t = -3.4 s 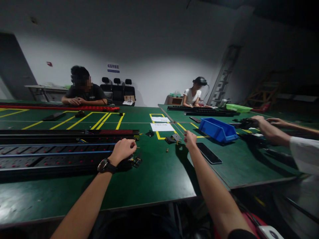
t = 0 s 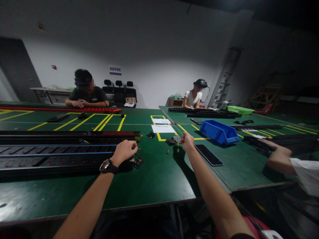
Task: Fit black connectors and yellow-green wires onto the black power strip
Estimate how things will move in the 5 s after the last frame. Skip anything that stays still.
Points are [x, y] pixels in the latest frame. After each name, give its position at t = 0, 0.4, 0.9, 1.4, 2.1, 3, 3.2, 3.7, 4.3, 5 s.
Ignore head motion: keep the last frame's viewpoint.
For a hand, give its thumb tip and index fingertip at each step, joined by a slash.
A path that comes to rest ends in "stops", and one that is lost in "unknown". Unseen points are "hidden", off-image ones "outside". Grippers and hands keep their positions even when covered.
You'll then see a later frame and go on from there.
black end plate: [170, 142] [170, 142] [170, 142] [164, 144] [142, 152] [138, 151] [135, 151] [135, 151] hidden hidden
short yellow-green wire: [168, 152] [168, 152] [168, 152] [168, 152] [168, 152] [168, 152] [168, 152] [165, 151] [163, 150] [142, 145]
left hand: [136, 147]/[136, 149] [136, 147]/[136, 149] [136, 147]/[136, 149] [136, 147]/[136, 149] [136, 147]/[136, 149] [131, 147]/[136, 148] [131, 145]/[135, 146] [125, 141]/[131, 139] [134, 144]/[139, 144] [142, 145]/[141, 146]
right hand: [183, 133]/[184, 134] [181, 134]/[180, 135] [172, 140]/[173, 141] [166, 139]/[165, 137] [147, 153]/[143, 152] [148, 152]/[139, 147] [160, 140]/[158, 140] [165, 150]/[164, 149] [166, 150]/[162, 149] [145, 147]/[143, 148]

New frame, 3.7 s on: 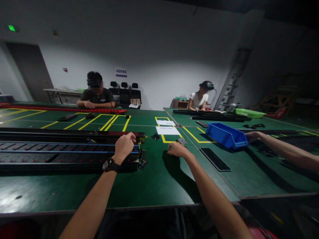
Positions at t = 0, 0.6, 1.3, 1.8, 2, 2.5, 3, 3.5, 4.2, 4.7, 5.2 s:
gray metal end plate: [182, 141] [182, 141] [182, 141] [182, 141] [182, 141] [182, 141] [182, 141] [182, 141] [176, 140] [159, 143] [143, 143]
short yellow-green wire: [169, 153] [167, 152] [147, 146] [141, 141] [139, 143] [140, 144] [139, 144] hidden hidden hidden hidden
left hand: [130, 141]/[135, 139] [139, 145]/[143, 145] [146, 146]/[146, 147] [135, 139]/[136, 139] [134, 140]/[135, 140] [136, 140]/[136, 141] [136, 140]/[137, 141] [137, 142]/[139, 140] stops
right hand: [169, 152]/[168, 151] [170, 152]/[166, 151] [149, 148]/[147, 149] [148, 141]/[143, 138] [147, 143]/[141, 141] [146, 146]/[140, 141] [146, 146]/[140, 141] [147, 145]/[141, 141] [173, 142]/[174, 140] [157, 146]/[159, 141] [143, 144]/[144, 135]

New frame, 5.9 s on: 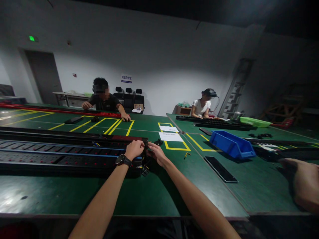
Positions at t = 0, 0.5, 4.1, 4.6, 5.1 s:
yellow-green wire: [186, 155] [186, 155] hidden hidden [181, 151]

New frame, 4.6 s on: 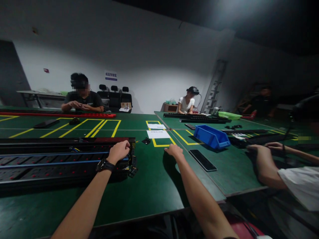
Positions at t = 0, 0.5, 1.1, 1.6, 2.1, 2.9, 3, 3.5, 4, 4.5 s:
yellow-green wire: hidden [168, 148] [164, 148] [146, 144] [137, 142] [137, 143] [137, 143] [140, 144] stops
right hand: [166, 148]/[170, 148] [171, 147]/[171, 147] [167, 146]/[165, 144] [146, 148]/[145, 147] [138, 143]/[138, 138] [140, 140]/[139, 141] [140, 141]/[139, 140] [152, 142]/[148, 137] [146, 143]/[148, 136] [145, 142]/[148, 143]

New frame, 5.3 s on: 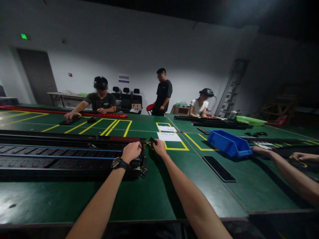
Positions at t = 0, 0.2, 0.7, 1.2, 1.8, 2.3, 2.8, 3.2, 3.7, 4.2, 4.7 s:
black plastic connector: [144, 172] [144, 172] [144, 172] [144, 172] [144, 172] [144, 172] [144, 172] [144, 172] [144, 172] [152, 167] [164, 156]
right hand: [154, 143]/[152, 142] [153, 144]/[151, 143] [153, 144]/[151, 142] [150, 143]/[149, 143] [149, 145]/[149, 144] [149, 146]/[149, 145] [150, 147]/[149, 144] [157, 139]/[155, 141] [150, 162]/[148, 161] [157, 163]/[156, 164] [169, 153]/[169, 156]

